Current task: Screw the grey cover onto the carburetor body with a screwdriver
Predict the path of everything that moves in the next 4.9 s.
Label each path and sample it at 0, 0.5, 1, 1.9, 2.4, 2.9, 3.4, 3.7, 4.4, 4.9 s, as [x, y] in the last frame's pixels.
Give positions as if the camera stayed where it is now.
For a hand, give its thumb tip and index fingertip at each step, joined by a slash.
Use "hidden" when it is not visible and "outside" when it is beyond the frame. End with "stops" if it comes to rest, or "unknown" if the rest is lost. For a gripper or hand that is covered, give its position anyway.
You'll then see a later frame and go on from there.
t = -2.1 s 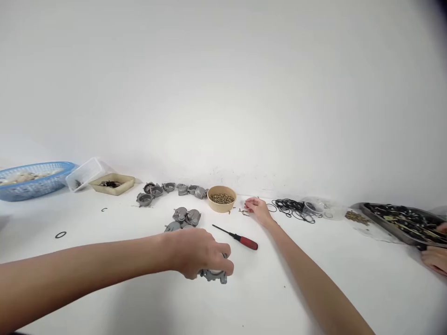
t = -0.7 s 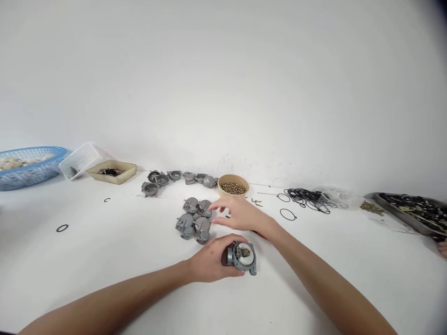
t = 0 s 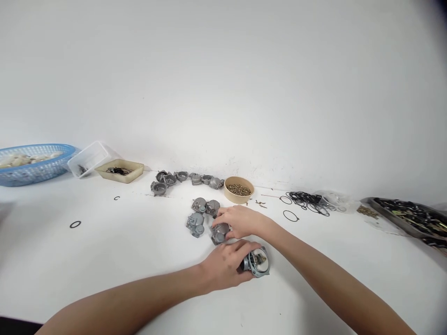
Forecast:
grey metal carburetor body: [256, 262] [253, 255] [254, 256] [251, 260] [251, 259] [256, 261] [251, 256] [245, 251] [242, 247] [239, 243]
grey domed cover: [220, 232] [243, 224] [248, 222] [256, 244] [257, 247] [253, 246] [249, 242] [248, 244] [244, 241] [241, 238]
red-handled screwdriver: [276, 234] [276, 234] [276, 234] [276, 234] [276, 234] [276, 234] [276, 234] [276, 234] [276, 234] [266, 225]
left hand: [250, 275]/[259, 248] [253, 274]/[256, 244] [252, 272]/[258, 244] [254, 271]/[246, 258] [255, 272]/[251, 257] [252, 251]/[258, 247] [256, 266]/[251, 228] [254, 264]/[249, 228] [253, 258]/[245, 232] [250, 252]/[240, 228]
right hand: [228, 238]/[215, 228] [247, 233]/[234, 220] [252, 232]/[237, 219] [265, 255]/[245, 243] [265, 262]/[247, 245] [263, 249]/[257, 240] [264, 246]/[256, 236] [265, 244]/[257, 237] [269, 232]/[266, 224] [275, 229]/[271, 220]

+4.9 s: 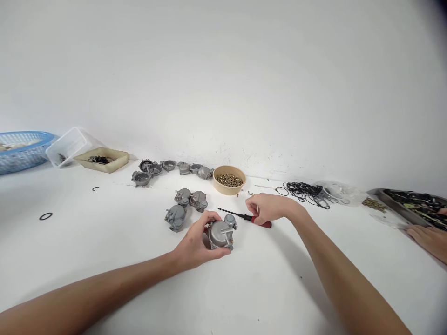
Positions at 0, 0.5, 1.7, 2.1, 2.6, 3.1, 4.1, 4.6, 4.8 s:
red-handled screwdriver: [252, 220] [273, 194] [248, 214] [243, 212] [245, 211] stops
left hand: [228, 250]/[221, 224] [228, 259]/[223, 226] [229, 255]/[227, 218] [231, 253]/[234, 224] stops
right hand: [262, 224]/[259, 214] [278, 197]/[279, 190] [251, 220]/[238, 202] [247, 216]/[229, 194] [243, 216]/[230, 202] [248, 215]/[230, 200] [247, 212]/[234, 199] [241, 218]/[232, 200] [252, 211]/[231, 194]

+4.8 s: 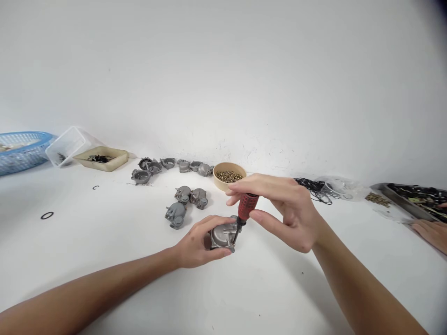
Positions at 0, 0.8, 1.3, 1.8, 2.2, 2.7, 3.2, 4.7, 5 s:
grey domed cover: [223, 234] [223, 234] [223, 235] [223, 235] [223, 235] [223, 235] [221, 231] [233, 238] [233, 239]
red-handled screwdriver: [245, 208] [246, 211] [243, 206] [247, 209] [247, 208] [242, 214] [237, 204] stops
left hand: [230, 252]/[233, 221] [230, 252]/[233, 221] [230, 251]/[234, 222] [230, 251]/[234, 222] [230, 251]/[234, 223] [232, 251]/[235, 221] [232, 243]/[228, 218] [225, 252]/[226, 217] [227, 253]/[225, 219]
right hand: [251, 208]/[228, 190] [250, 216]/[229, 194] [247, 215]/[233, 174] [244, 221]/[231, 199] [242, 223]/[229, 195] [236, 227]/[222, 204] [227, 211]/[222, 196] [227, 213]/[223, 186] [226, 213]/[222, 187]

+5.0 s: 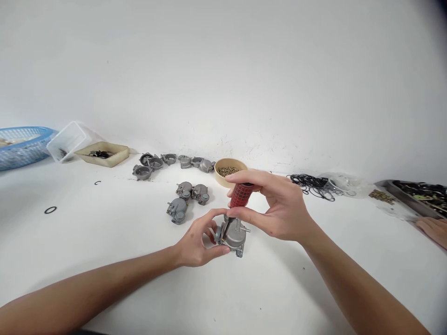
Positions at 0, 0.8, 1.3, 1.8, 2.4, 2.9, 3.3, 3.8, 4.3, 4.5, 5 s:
red-handled screwdriver: [239, 199] [239, 201] [237, 203] [238, 206] [238, 209] [237, 206] [239, 208] [244, 204] [240, 212] [239, 216] [231, 204]
left hand: [229, 249]/[227, 215] [236, 250]/[231, 218] [235, 250]/[233, 222] stops
right hand: [229, 210]/[225, 183] [233, 209]/[225, 187] [240, 211]/[221, 183] [243, 211]/[224, 190] [243, 215]/[223, 194] [239, 215]/[222, 189] [237, 218]/[223, 194] [238, 212]/[224, 186] [238, 217]/[220, 203] [240, 226]/[221, 205] [240, 207]/[221, 186]

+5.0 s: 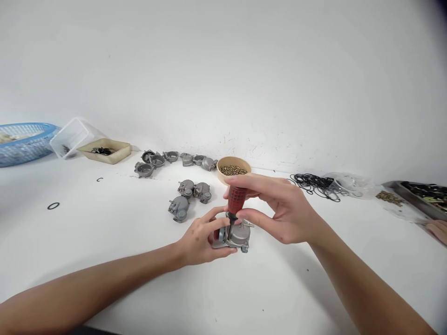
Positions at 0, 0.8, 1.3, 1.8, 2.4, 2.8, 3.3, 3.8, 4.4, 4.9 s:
grey metal carburetor body: [225, 239] [226, 239] [225, 239] [225, 239] [225, 239] [225, 240] [225, 237] [225, 237] [229, 235] [241, 244]
grey domed cover: [239, 234] [239, 235] [238, 235] [239, 234] [239, 235] [239, 235] [239, 236] [238, 231] [240, 231] [253, 241]
red-handled screwdriver: [235, 204] [243, 204] [245, 204] [244, 207] [245, 211] [248, 214] [246, 212] [279, 195] [259, 215] [261, 216]
left hand: [235, 249]/[236, 224] [235, 249]/[236, 223] [234, 248]/[236, 223] [235, 249]/[236, 224] [237, 251]/[238, 223] [238, 251]/[239, 222] [238, 251]/[239, 221] [235, 249]/[239, 221] [228, 252]/[235, 221] [232, 264]/[243, 231]
right hand: [245, 207]/[225, 185] [239, 212]/[231, 195] [238, 214]/[231, 193] [246, 213]/[229, 195] [247, 215]/[233, 207] [248, 216]/[229, 204] [242, 217]/[230, 208] [286, 196]/[295, 195] [267, 221]/[259, 220] [261, 264]/[249, 229]

